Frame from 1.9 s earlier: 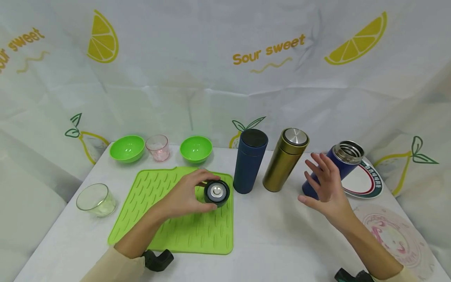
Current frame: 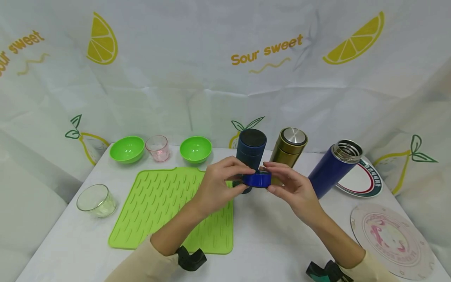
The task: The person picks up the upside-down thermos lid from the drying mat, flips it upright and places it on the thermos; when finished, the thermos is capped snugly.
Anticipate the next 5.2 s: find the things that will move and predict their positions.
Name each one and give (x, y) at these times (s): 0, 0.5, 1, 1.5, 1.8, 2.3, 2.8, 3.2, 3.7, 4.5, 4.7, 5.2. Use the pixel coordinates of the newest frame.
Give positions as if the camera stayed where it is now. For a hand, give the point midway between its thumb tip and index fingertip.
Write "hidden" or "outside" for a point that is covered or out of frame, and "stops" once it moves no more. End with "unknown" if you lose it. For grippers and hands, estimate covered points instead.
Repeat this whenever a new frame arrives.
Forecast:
blue thermos lid with black top: (257, 179) (261, 180) (257, 183) (250, 185) (246, 186) (246, 187) (248, 185) (257, 181) (274, 178) (292, 178) stops
glossy blue thermos body: (333, 168) (333, 168) (333, 168) (333, 168) (333, 168) (333, 168) (331, 170) (329, 172) (319, 186) (308, 200) stops
left hand: (256, 180) (261, 186) (259, 193) (256, 196) (253, 197) (253, 198) (255, 196) (263, 191) (279, 189) (297, 189) stops
right hand: (273, 178) (274, 186) (270, 189) (296, 182) (347, 172) (349, 166) (338, 172) (337, 174) (327, 187) (316, 197) (315, 196) (313, 197)

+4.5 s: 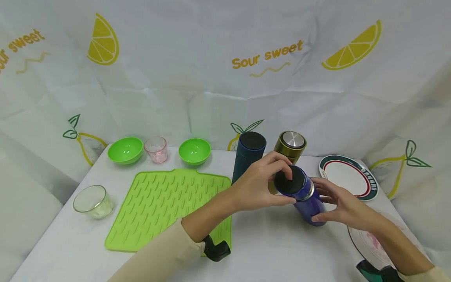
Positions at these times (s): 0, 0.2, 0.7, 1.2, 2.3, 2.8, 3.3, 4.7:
blue thermos lid with black top: (291, 181) (290, 179) (290, 182) (286, 182) (284, 188) (283, 190) (284, 192) (284, 188)

